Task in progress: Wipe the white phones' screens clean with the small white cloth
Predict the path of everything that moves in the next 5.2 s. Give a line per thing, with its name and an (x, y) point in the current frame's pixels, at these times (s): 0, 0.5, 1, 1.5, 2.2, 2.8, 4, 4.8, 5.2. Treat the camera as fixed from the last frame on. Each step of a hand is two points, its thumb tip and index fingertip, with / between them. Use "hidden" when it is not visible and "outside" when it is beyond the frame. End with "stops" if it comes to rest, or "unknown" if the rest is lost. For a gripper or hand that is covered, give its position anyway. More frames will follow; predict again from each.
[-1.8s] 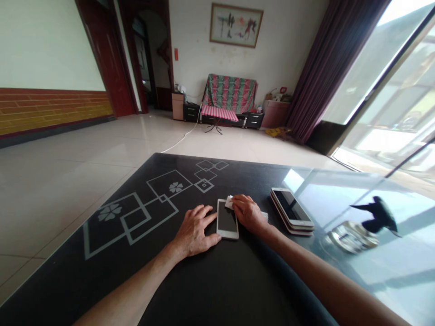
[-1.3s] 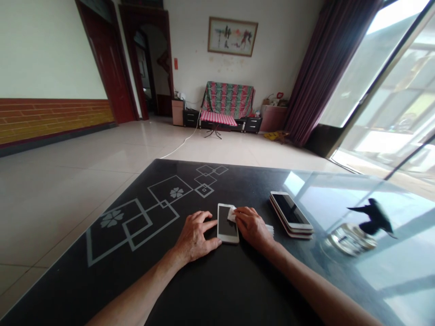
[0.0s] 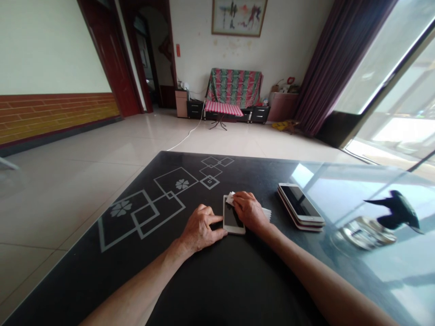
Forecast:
small white cloth: (232, 199) (230, 200) (226, 204) (239, 205) (235, 208) (223, 212) (238, 220) (240, 225) (232, 228)
left hand: (227, 232)/(225, 223) (226, 231)/(224, 225) (225, 230)/(223, 228) (226, 231)/(223, 228) (225, 231)/(221, 230) (226, 231)/(219, 232) (223, 229)/(221, 233) (213, 220)/(218, 220) (212, 221)/(219, 220)
right hand: (235, 201)/(229, 202) (234, 203)/(227, 203) (233, 208)/(225, 208) (244, 205)/(243, 211) (241, 209)/(238, 214) (231, 214)/(223, 216) (246, 220)/(237, 222) (248, 224)/(237, 229) (239, 227)/(229, 232)

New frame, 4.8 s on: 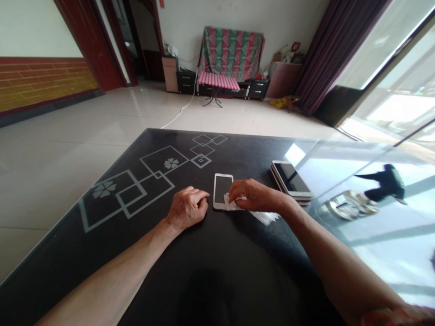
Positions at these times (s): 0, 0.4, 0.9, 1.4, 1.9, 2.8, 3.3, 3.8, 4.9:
small white cloth: (231, 202) (222, 205) (227, 197) (230, 176) (230, 197) (228, 178) (228, 179) (227, 176) (222, 177)
left hand: (203, 198)/(209, 197) (203, 199)/(210, 198) (210, 203)/(213, 202) (214, 206)/(214, 202) (215, 207)/(214, 204) (215, 206)/(214, 204) (216, 206)/(214, 204) (216, 206)/(213, 208) (214, 207)/(210, 207)
right hand: (239, 201)/(228, 206) (230, 203)/(220, 208) (234, 199)/(225, 201) (234, 179)/(229, 179) (238, 198)/(230, 199) (234, 179)/(227, 181) (234, 180)/(228, 182) (232, 176)/(226, 177) (225, 175)/(220, 176)

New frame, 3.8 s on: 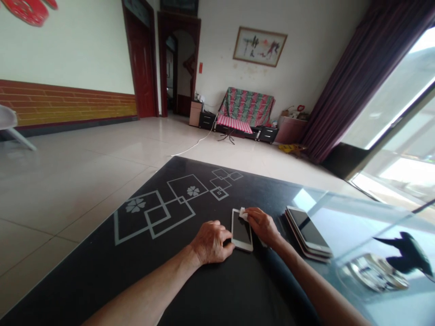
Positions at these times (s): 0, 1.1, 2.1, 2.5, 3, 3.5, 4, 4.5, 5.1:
small white cloth: (243, 214) (238, 213) (236, 212) (247, 217) (244, 214) (248, 222) (249, 219) (246, 218) (245, 232)
left hand: (233, 244)/(229, 244) (230, 244)/(226, 243) (229, 242)/(228, 238) (230, 242)/(227, 236) (229, 243)/(226, 235) (228, 244)/(225, 234) (227, 244)/(224, 235) (229, 245)/(228, 237) (229, 245)/(228, 236)
right hand: (249, 215)/(242, 214) (241, 212)/(236, 212) (240, 213)/(235, 212) (251, 219)/(245, 217) (249, 216)/(244, 213) (250, 226)/(245, 224) (251, 221)/(246, 221) (249, 221)/(244, 219) (249, 235)/(244, 233)

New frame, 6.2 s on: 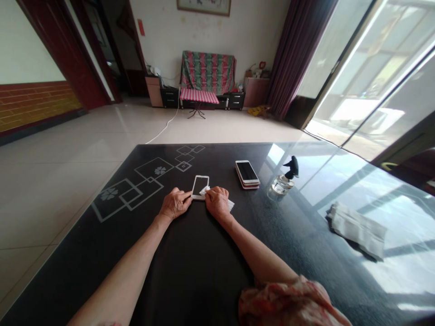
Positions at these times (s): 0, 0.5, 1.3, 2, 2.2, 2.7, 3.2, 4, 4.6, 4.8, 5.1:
small white cloth: (205, 191) (207, 194) (193, 197) (199, 197) (207, 193) (205, 190) (208, 178) (201, 185) (196, 180) (194, 186) (195, 193)
left hand: (192, 198)/(193, 194) (192, 198)/(193, 195) (187, 197)/(192, 197) (187, 197)/(193, 194) (187, 197)/(193, 194) (193, 199)/(193, 193) (194, 198)/(193, 194) (194, 198)/(193, 197) (193, 198)/(191, 199) (186, 197)/(191, 198) (184, 196)/(190, 196)
right hand: (207, 194)/(205, 195) (208, 196)/(207, 198) (196, 199)/(192, 199) (203, 199)/(201, 199) (207, 195)/(206, 197) (208, 192)/(205, 194) (210, 178)/(207, 180) (203, 187)/(200, 189) (198, 181)/(196, 183) (196, 186)/(194, 188) (198, 192)/(195, 192)

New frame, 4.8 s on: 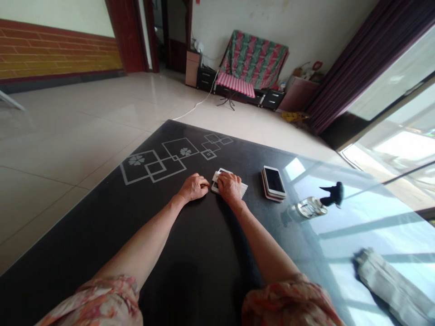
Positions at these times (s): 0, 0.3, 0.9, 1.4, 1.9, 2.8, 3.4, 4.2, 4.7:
white smartphone: (221, 180) (221, 180) (221, 180) (222, 179) (212, 180) (218, 180) (215, 173) (212, 169) (216, 171)
small white cloth: (217, 177) (216, 185) (226, 180) (226, 176) (223, 176) (225, 175) (229, 169) (227, 171) (233, 167)
left hand: (206, 186)/(210, 188) (204, 185)/(210, 186) (216, 189)/(211, 184) (221, 190)/(218, 173) (203, 187)/(210, 172) (216, 186)/(220, 172) (214, 179)/(216, 166) (212, 176)/(212, 162) (217, 179)/(218, 164)
right hand: (219, 179)/(216, 180) (219, 186)/(216, 185) (228, 182)/(224, 181) (229, 178)/(225, 177) (227, 177)/(223, 176) (230, 176)/(225, 175) (232, 171)/(230, 169) (230, 174)/(226, 170) (236, 170)/(232, 166)

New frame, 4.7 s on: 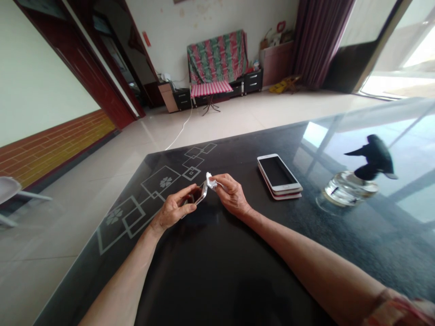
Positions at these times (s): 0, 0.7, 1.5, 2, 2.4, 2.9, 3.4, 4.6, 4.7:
white smartphone: (194, 196) (193, 196) (196, 197) (199, 199) (198, 198) (199, 207) stops
small white cloth: (211, 182) (208, 186) (208, 187) (210, 184) (210, 185) (211, 186) (210, 187) (214, 198) (215, 199)
left hand: (196, 206)/(196, 185) (195, 206)/(195, 186) (198, 207)/(197, 186) (201, 208)/(199, 187) (201, 205)/(195, 186) (196, 198)/(193, 190) (196, 227)/(191, 202) (198, 225)/(193, 199) (199, 226)/(192, 199)
right hand: (216, 183)/(209, 181) (214, 187)/(205, 184) (214, 188)/(206, 186) (216, 186)/(208, 185) (217, 188)/(208, 186) (217, 188)/(210, 187) (216, 189)/(209, 188) (220, 196)/(217, 200) (222, 195)/(217, 198)

